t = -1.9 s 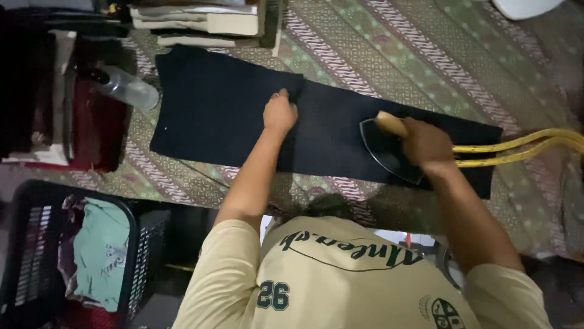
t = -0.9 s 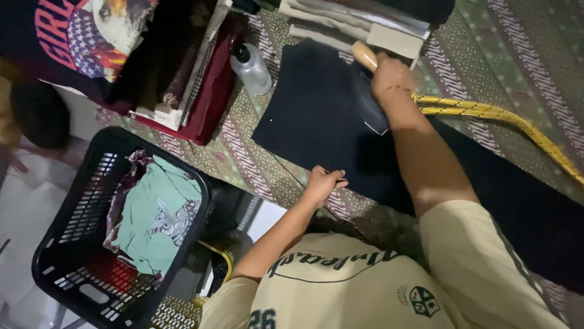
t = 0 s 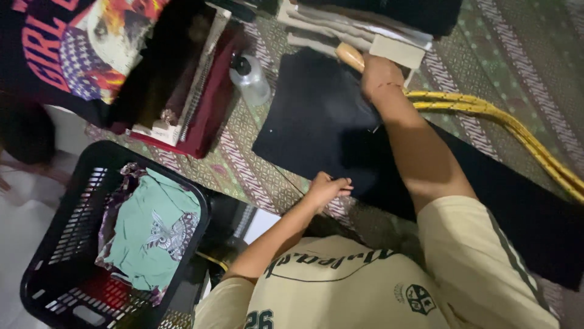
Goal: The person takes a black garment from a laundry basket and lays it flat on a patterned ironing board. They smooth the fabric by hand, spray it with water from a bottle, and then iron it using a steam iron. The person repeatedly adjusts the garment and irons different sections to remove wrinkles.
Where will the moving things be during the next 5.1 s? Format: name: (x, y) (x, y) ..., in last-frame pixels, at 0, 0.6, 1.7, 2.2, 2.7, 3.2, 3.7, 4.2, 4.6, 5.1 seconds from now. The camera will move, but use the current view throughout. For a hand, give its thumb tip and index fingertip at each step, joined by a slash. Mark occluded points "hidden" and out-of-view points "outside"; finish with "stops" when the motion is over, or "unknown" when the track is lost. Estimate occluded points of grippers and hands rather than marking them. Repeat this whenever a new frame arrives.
steam iron with wooden handle: (365, 87) (419, 163) (430, 202) (364, 181) (399, 188) (325, 180) (388, 177) (366, 179) (471, 214) (572, 238)
black garment: (392, 160) (405, 179) (402, 178) (408, 176) (406, 172) (415, 172) (414, 172) (423, 172) (428, 170) (430, 176)
left hand: (346, 183)/(347, 189) (357, 165)/(350, 162) (353, 170)/(353, 163) (347, 108)/(350, 102) (362, 110)/(366, 105) (361, 109)/(365, 106) (366, 108)/(369, 105) (372, 121)/(376, 117) (386, 187)/(391, 179) (412, 188)/(413, 181)
right hand: (369, 70)/(366, 63) (444, 149)/(439, 146) (444, 205)/(443, 197) (366, 182)/(365, 176) (407, 195)/(405, 187) (322, 177)/(321, 176) (398, 173)/(396, 166) (370, 182)/(367, 178) (496, 215)/(497, 208) outside

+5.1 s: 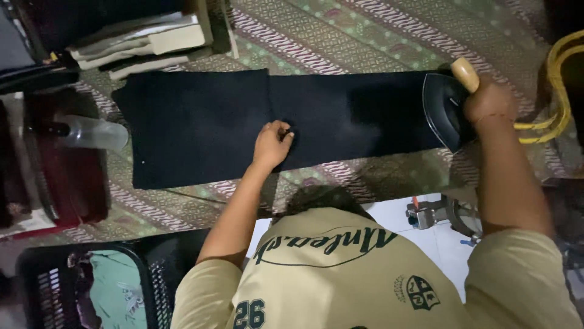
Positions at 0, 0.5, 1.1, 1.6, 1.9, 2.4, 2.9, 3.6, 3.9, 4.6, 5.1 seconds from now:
steam iron with wooden handle: (456, 105) (493, 65) (504, 54) stops
black garment: (292, 119) (308, 115) (302, 128) (289, 140) (281, 138) (289, 126) (312, 121) (328, 127) (327, 127) (322, 123) (343, 129)
left hand: (288, 137)/(286, 131) (296, 145)/(294, 139) (253, 149)/(249, 145) (191, 159)/(169, 151) (190, 160)/(182, 157) (269, 160)/(270, 146) (337, 154)/(338, 138) (361, 161)/(357, 143) (369, 171)/(367, 145) (361, 168)/(362, 151) (371, 174)/(376, 154)
right hand: (474, 92)/(476, 85) (523, 44)/(528, 34) (412, 115)/(419, 95) (300, 160)/(300, 145) (273, 165)/(271, 153) (273, 122)/(282, 118) (449, 107)/(467, 93) (483, 128)/(495, 121) (494, 121)/(502, 115) (477, 121)/(480, 127) (528, 115)/(528, 116)

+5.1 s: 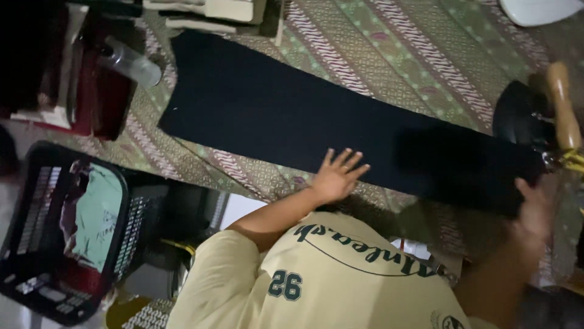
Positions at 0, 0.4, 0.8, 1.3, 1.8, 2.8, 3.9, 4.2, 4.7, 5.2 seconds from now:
steam iron with wooden handle: (534, 117) (534, 117) (534, 117) (534, 117) (534, 117) (534, 117) (534, 117) (512, 122) (436, 156) (347, 139)
black garment: (347, 133) (332, 138) (241, 122) (251, 110) (244, 95) (239, 95) (255, 97) stops
left hand: (356, 184)/(368, 166) (352, 177)/(357, 154) (269, 108)/(284, 107) (239, 88)/(237, 81) (208, 53)/(196, 30) (224, 56)/(222, 42) (268, 104)/(260, 80) (291, 127)/(280, 104) (279, 127)/(269, 105) (254, 119)/(247, 102)

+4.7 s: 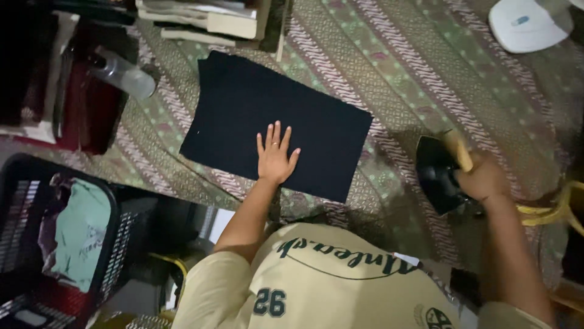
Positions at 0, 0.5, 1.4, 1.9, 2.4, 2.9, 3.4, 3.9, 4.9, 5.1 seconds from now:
steam iron with wooden handle: (447, 172) (360, 158) (384, 141) (370, 116) (356, 155) (319, 127) (300, 97) (294, 148) (285, 146) (282, 145)
left hand: (297, 151)/(287, 128) (274, 143)/(266, 126) (259, 148)/(246, 126) (254, 147)/(245, 128) (251, 142)/(246, 126) (250, 146)/(243, 129) (246, 146)/(241, 127) (216, 124)/(211, 115) (208, 110)/(208, 105) (206, 103)/(209, 98)
right hand: (461, 175)/(468, 166) (363, 160)/(371, 157) (387, 135)/(395, 130) (370, 109)/(375, 102) (355, 151)/(359, 144) (313, 121)/(317, 117) (294, 87)/(294, 80) (281, 146)/(281, 144) (271, 140)/(272, 139) (273, 139)/(270, 137)

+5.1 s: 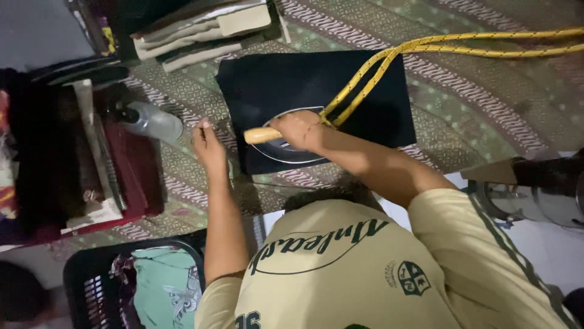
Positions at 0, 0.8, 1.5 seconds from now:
steam iron with wooden handle: (290, 135) (390, 92) (449, 48)
left hand: (209, 121)/(209, 116) (289, 122)/(276, 107) (309, 122)/(298, 107)
right hand: (285, 129)/(281, 129) (406, 77)/(406, 75) (466, 32)/(480, 6)

